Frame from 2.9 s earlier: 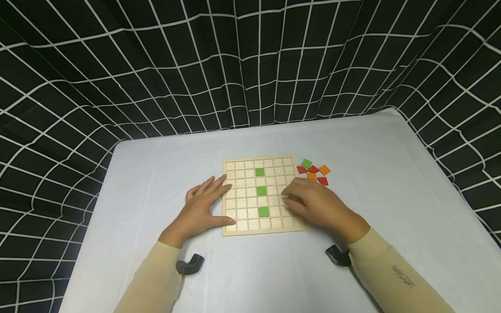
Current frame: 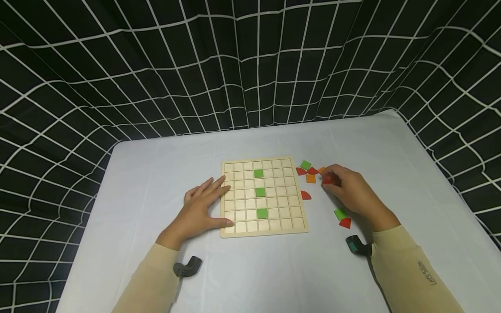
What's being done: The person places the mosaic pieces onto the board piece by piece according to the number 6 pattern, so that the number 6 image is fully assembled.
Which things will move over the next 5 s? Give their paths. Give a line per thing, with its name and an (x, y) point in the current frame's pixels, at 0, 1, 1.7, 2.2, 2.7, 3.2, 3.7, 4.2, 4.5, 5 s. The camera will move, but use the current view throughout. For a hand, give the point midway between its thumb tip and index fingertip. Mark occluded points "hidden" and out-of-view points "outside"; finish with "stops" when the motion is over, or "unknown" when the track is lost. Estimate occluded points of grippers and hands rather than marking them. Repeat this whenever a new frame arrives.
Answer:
red quarter-circle tile: (327, 180) (303, 182) (272, 178) (257, 174) (250, 172) stops
right hand: (328, 183) (307, 181) (277, 177) (261, 171) (255, 169) (253, 170) (254, 170) (257, 171) (255, 174) (253, 176)

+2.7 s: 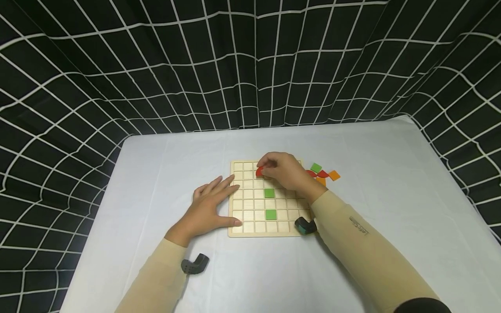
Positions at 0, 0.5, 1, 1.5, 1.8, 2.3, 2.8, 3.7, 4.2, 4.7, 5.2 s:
right hand: (265, 170) (263, 170) (264, 171) (266, 171) (265, 175) (263, 177) (263, 175) (266, 180) (281, 176) (296, 172) (317, 166)

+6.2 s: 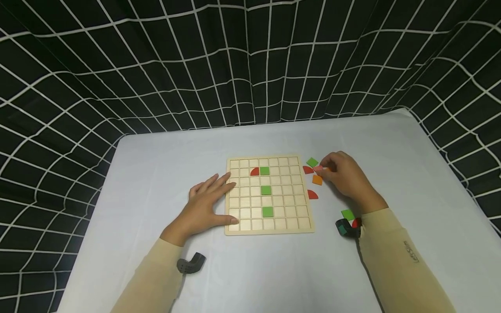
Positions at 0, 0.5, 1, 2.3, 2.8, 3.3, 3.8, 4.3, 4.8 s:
red quarter-circle tile: (323, 168) (326, 165) (322, 164) (304, 165) (294, 168) (281, 167) (274, 170) stops
right hand: (324, 170) (326, 167) (325, 164) (310, 166) (300, 167) (287, 166) (281, 168) stops

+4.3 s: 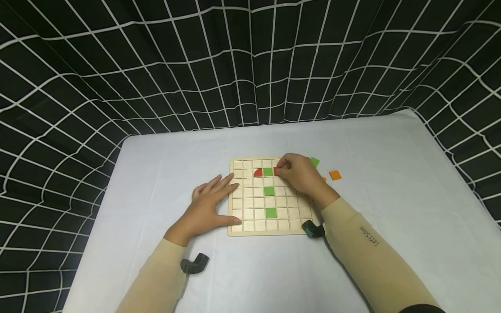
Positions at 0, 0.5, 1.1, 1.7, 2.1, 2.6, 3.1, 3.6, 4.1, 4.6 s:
right hand: (282, 170) (284, 170) (286, 182) (285, 183) (296, 171) (326, 153) (346, 153) (340, 173) stops

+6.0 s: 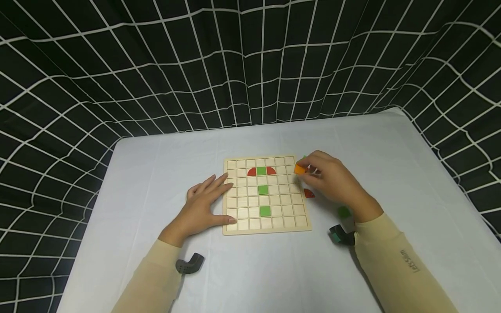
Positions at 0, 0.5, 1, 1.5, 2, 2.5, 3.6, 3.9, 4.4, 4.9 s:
orange square tile: (300, 170) (276, 180) (260, 181) (252, 183) stops
right hand: (303, 172) (280, 182) (262, 181) (256, 183) (256, 181) (260, 193) (286, 183) (306, 175) (320, 175) (318, 182)

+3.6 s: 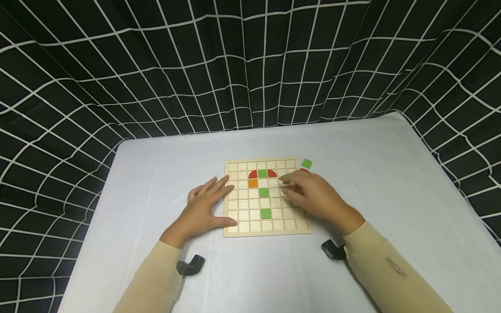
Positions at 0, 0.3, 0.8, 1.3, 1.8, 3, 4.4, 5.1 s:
orange square tile: (314, 182) (314, 182) (314, 182) (314, 184) (316, 187) hidden (286, 197) (257, 193)
right hand: (287, 186) (306, 178) (321, 179) (319, 185) (320, 188) (319, 188) (288, 199) (259, 193)

